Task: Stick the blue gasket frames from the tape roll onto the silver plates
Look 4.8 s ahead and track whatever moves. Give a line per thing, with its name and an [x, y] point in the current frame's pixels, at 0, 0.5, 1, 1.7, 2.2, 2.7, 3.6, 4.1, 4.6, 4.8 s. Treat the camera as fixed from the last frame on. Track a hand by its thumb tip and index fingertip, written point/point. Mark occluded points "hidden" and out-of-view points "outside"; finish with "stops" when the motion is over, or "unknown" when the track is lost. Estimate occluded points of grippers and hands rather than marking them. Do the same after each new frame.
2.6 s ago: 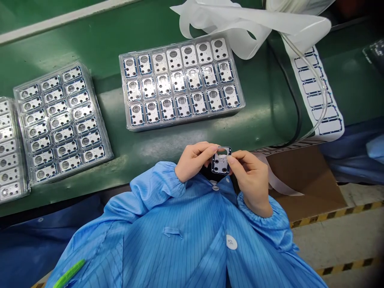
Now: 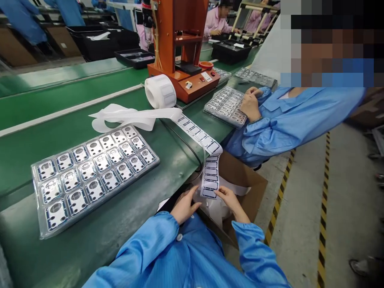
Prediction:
silver plate: [94, 147] [94, 147] [94, 147] [94, 147] [94, 147] [94, 147] [94, 149] [139, 208] [155, 205] [156, 204]
blue gasket frame: [209, 193] [212, 194] [212, 195] [212, 198] [196, 193] [193, 194] [180, 194] [173, 191] [160, 206] [160, 205]
white gasket tape strip: [208, 145] [207, 143] [207, 143] [208, 143] [192, 141] stops
left hand: [201, 206]/[201, 187] [210, 197]/[209, 190] [210, 198]/[209, 191] [209, 227]/[207, 202] [110, 170]/[115, 161] [100, 156]/[94, 145] [97, 150]/[91, 138] [137, 206]/[142, 204] [151, 203]/[158, 201] [152, 203]/[158, 201]
right hand: [213, 188]/[213, 189] [219, 197]/[219, 193] [224, 196]/[220, 188] [226, 209]/[217, 203] [201, 194]/[199, 194] [198, 199]/[195, 200] [188, 198]/[185, 198] [174, 200]/[176, 194] [166, 211]/[166, 210] [166, 211]/[167, 209]

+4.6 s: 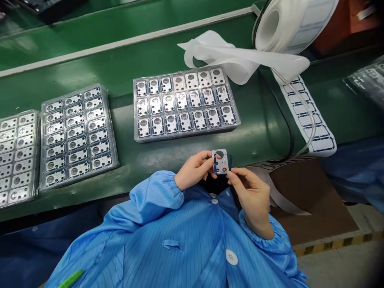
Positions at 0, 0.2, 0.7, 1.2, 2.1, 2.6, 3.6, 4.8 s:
right hand: [228, 173]/[226, 172] [227, 174]/[226, 172] [228, 174]/[227, 172] [228, 173]/[227, 172] [228, 173]/[227, 173] [228, 173]/[226, 172] [232, 177]/[225, 171] [236, 168]/[228, 169]

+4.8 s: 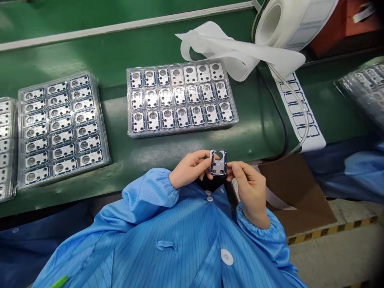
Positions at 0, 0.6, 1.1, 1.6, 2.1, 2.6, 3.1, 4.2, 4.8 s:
silver plate: [218, 162] [220, 163] [221, 164] [219, 165] [216, 168] [215, 175] [217, 176] [216, 175] [214, 166]
blue gasket frame: [218, 163] [220, 164] [221, 165] [219, 166] [216, 169] [215, 176] [217, 177] [216, 176] [213, 167]
left hand: [219, 159]/[220, 160] [216, 157]/[224, 160] [222, 168]/[223, 161] [224, 167]/[223, 159] [221, 162]/[222, 165] [220, 160]/[220, 171] [221, 160]/[218, 173] [222, 161]/[220, 171] [216, 155]/[217, 156]
right hand: [233, 166]/[224, 167] [226, 164]/[224, 170] [226, 164]/[224, 171] [225, 166]/[223, 173] [222, 169]/[222, 177] [234, 163]/[222, 174] [232, 166]/[224, 175] [225, 170]/[221, 175] [226, 171]/[219, 172]

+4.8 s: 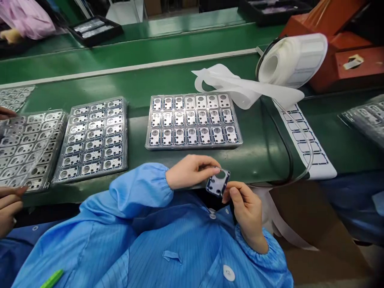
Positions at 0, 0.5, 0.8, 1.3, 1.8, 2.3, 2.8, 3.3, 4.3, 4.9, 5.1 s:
silver plate: [218, 182] [187, 99] [190, 101] stops
blue gasket frame: [217, 182] [187, 100] [190, 102] stops
blue gasket frame: hidden hidden hidden hidden [271, 196] [271, 209] [280, 208] [277, 209] [282, 210] [280, 219] [287, 227]
white gasket tape strip: [305, 140] [305, 140] [305, 140] [299, 144] [312, 151] [329, 154] [335, 153] [335, 153] [334, 153] [331, 153] [323, 151]
left hand: [220, 172]/[221, 173] [186, 93]/[186, 92] [186, 102]/[190, 102] [223, 203]/[236, 199] [249, 207]/[252, 203] [266, 207]/[272, 197] [273, 212]/[274, 200] [268, 209]/[272, 204] [273, 208]/[272, 204] [260, 218]/[268, 206] [259, 215]/[264, 198]
right hand: [230, 188]/[223, 189] [253, 196]/[242, 194] [276, 197]/[262, 196] [286, 170]/[285, 170] [275, 194]/[272, 196] [283, 218]/[302, 209] [293, 217]/[290, 217] [288, 220]/[289, 211] [301, 225]/[301, 218] [300, 233]/[294, 229] [301, 240]/[294, 234]

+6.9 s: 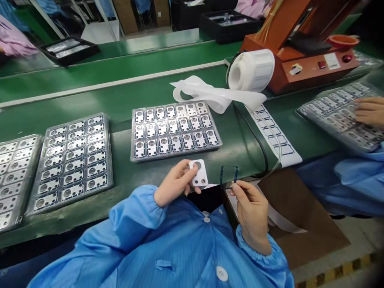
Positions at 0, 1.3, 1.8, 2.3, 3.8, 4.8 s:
silver plate: [199, 173] [208, 176] stops
blue gasket frame: [229, 177] [209, 179] stops
left hand: [201, 166]/[198, 170] [206, 173]/[209, 174] stops
right hand: [233, 185]/[233, 182] [216, 188]/[215, 185] stops

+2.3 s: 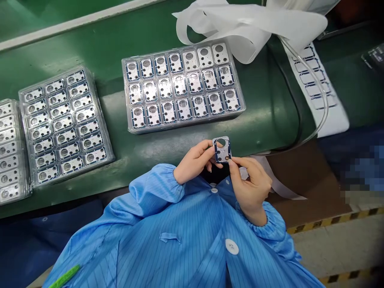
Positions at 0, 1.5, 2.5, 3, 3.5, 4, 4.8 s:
right hand: [231, 162]/[228, 161] [231, 164]/[228, 160] [229, 164]/[228, 162] [229, 163]/[228, 160] [228, 162]/[228, 159] [231, 167]/[224, 152] [237, 164]/[229, 153]

